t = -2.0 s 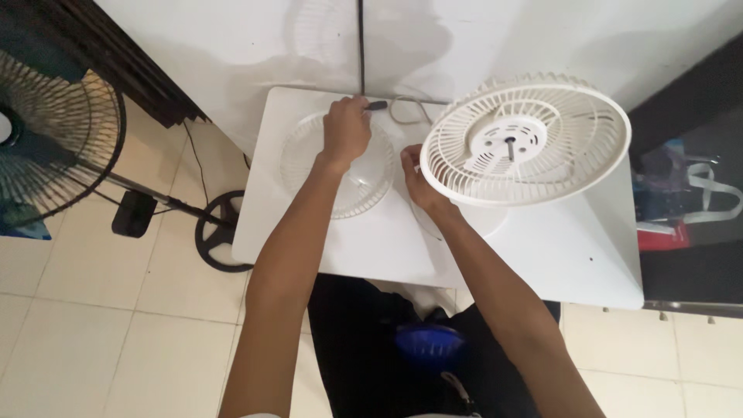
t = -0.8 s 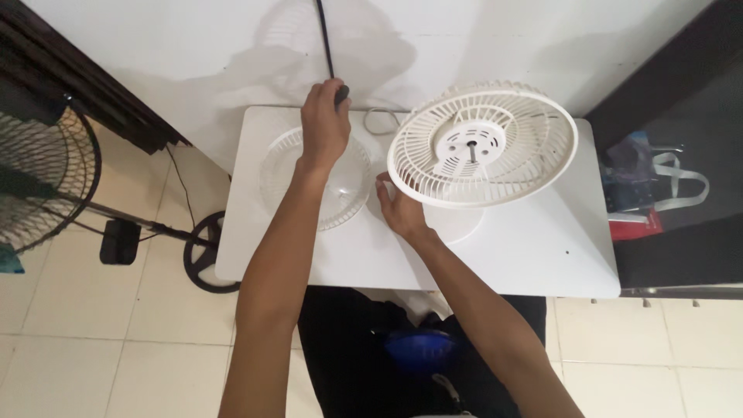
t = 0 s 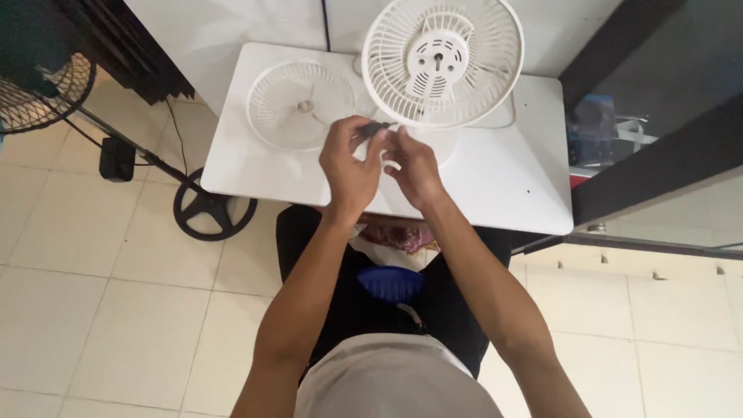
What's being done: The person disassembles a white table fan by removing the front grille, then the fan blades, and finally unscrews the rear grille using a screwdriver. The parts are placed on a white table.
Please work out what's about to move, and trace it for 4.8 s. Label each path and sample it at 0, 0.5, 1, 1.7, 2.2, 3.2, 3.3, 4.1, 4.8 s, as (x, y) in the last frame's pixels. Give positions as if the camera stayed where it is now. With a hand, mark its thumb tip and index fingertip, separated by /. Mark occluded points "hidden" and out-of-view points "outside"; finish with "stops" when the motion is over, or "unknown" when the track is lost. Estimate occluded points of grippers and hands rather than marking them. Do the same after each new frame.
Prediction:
black-handled screwdriver: (375, 128) (396, 135) (400, 113) (413, 95) (418, 90) stops
white table fan with rear grille: (438, 59) (438, 59) (438, 59) (436, 79) stops
left hand: (382, 134)/(368, 122) (395, 152)/(388, 131) (400, 131)/(395, 103) (407, 124)/(407, 89) (412, 117)/(410, 86) (409, 120)/(406, 86) (407, 115)/(405, 92) (406, 105)/(405, 95) (412, 88)/(423, 104)
right hand: (402, 131)/(385, 139) (411, 125)/(404, 127) (438, 101)/(420, 108) (444, 84)/(434, 95) (440, 82)/(432, 95) stops

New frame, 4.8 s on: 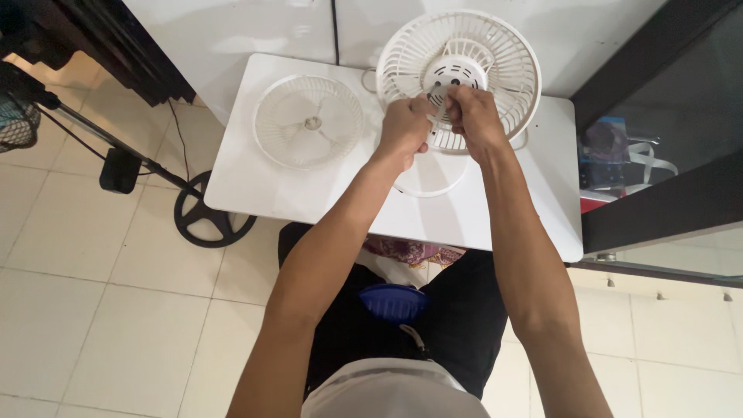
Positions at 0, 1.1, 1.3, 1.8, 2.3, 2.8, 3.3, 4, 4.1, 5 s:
left hand: (426, 95)/(437, 112) (438, 112)/(424, 107) (438, 109)/(424, 109) (434, 102)/(427, 105) (438, 91)/(427, 87) (420, 110)/(422, 104) (435, 89)/(427, 104) (428, 101)/(423, 105) (432, 98)/(424, 105) (437, 82)/(427, 95)
right hand: (455, 89)/(451, 106) (484, 98)/(491, 99) (485, 96)/(492, 96) (483, 100)/(491, 101) stops

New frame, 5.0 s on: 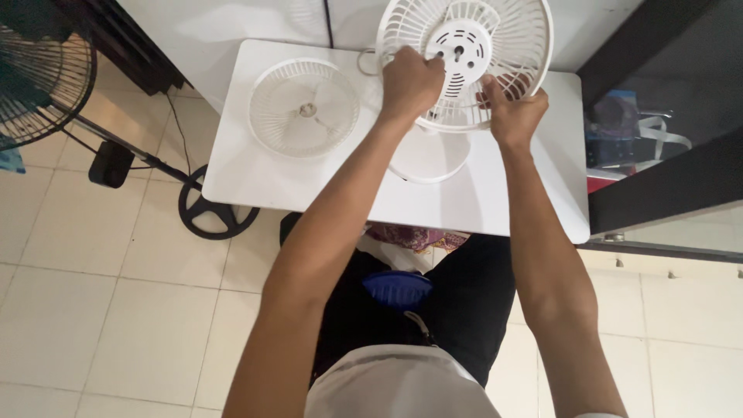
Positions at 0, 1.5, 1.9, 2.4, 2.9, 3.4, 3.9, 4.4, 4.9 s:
left hand: (439, 59)/(428, 72) (426, 60)/(430, 56) (428, 59)/(420, 60) (425, 72)/(426, 59) (441, 52)/(428, 48) (426, 56)/(431, 60) (429, 71)/(428, 53) (426, 76)/(431, 61) (436, 59)/(430, 63)
right hand: (487, 77)/(491, 79) (489, 80)/(492, 84) (489, 80)/(492, 85) (489, 79)/(494, 84) (488, 79)/(492, 85) (490, 78)/(492, 81) (492, 80)/(518, 65) (461, 68)/(459, 45) (460, 58)/(454, 46)

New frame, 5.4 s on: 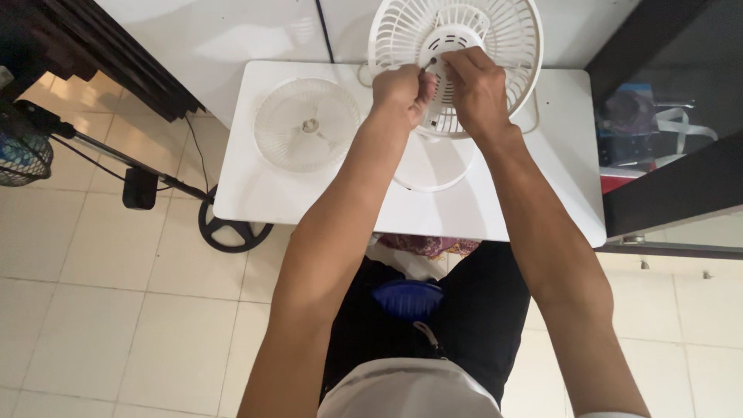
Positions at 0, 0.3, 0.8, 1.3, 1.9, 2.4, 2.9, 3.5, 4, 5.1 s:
left hand: (417, 65)/(423, 69) (425, 64)/(430, 74) (410, 92)/(418, 75) (430, 67)/(424, 80) (421, 76)/(408, 79) (418, 83)/(419, 75) (434, 68)/(422, 80) (422, 81)/(408, 61) (418, 84)/(425, 69) (437, 94)/(416, 70)

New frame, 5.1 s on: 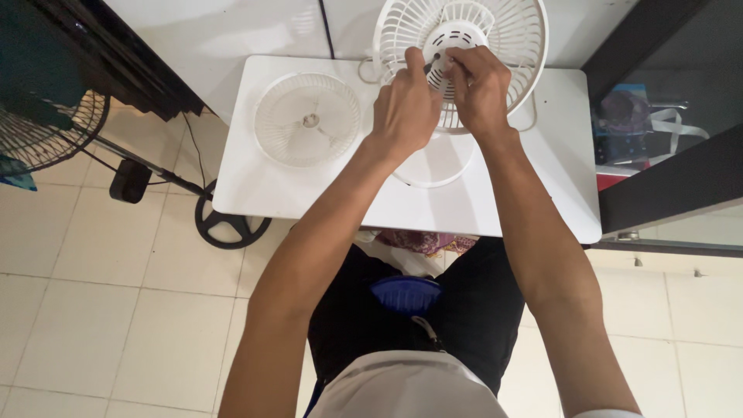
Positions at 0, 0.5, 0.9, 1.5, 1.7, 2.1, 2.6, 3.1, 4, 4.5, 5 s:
left hand: (436, 91)/(415, 67) (427, 84)/(413, 82) (423, 64)/(415, 80) (428, 65)/(408, 65) (426, 72)/(408, 58) (418, 81)/(409, 65) (419, 82)/(408, 79) (417, 74)/(402, 88) (416, 82)/(406, 78) (423, 70)/(403, 91) (419, 80)/(408, 78)
right hand: (453, 64)/(450, 50) (452, 63)/(450, 49) (452, 62)/(452, 46) (424, 64)/(404, 61) (431, 60)/(409, 65) (434, 61)/(413, 69) (434, 65)/(417, 69) (426, 78)/(416, 73) (427, 69)/(411, 67) (425, 71)/(414, 70) (434, 59)/(417, 69)

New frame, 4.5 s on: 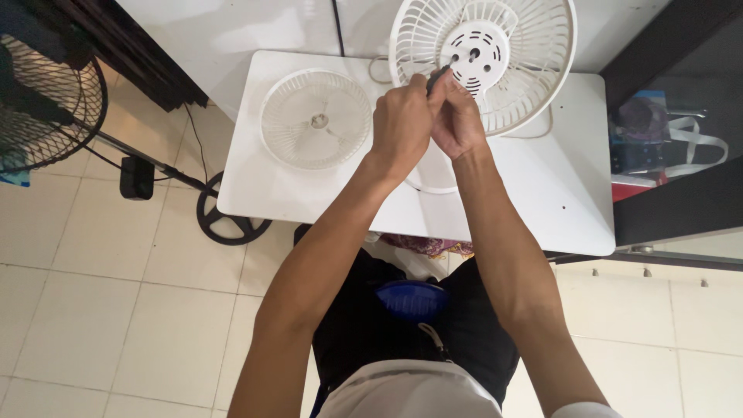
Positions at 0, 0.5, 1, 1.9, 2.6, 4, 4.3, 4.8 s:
left hand: (448, 78)/(424, 98) (442, 88)/(431, 84) (444, 80)/(425, 91) (449, 81)/(428, 87) (444, 91)/(429, 82) (447, 88)/(430, 92) (449, 89)/(428, 92) (442, 96)/(436, 81)
right hand: (448, 77)/(436, 75) (458, 64)/(439, 74) (451, 72)/(438, 71) (454, 74)/(442, 69) (457, 68)/(435, 71) (451, 75)/(442, 74) (437, 90)/(449, 71) (446, 89)/(443, 68)

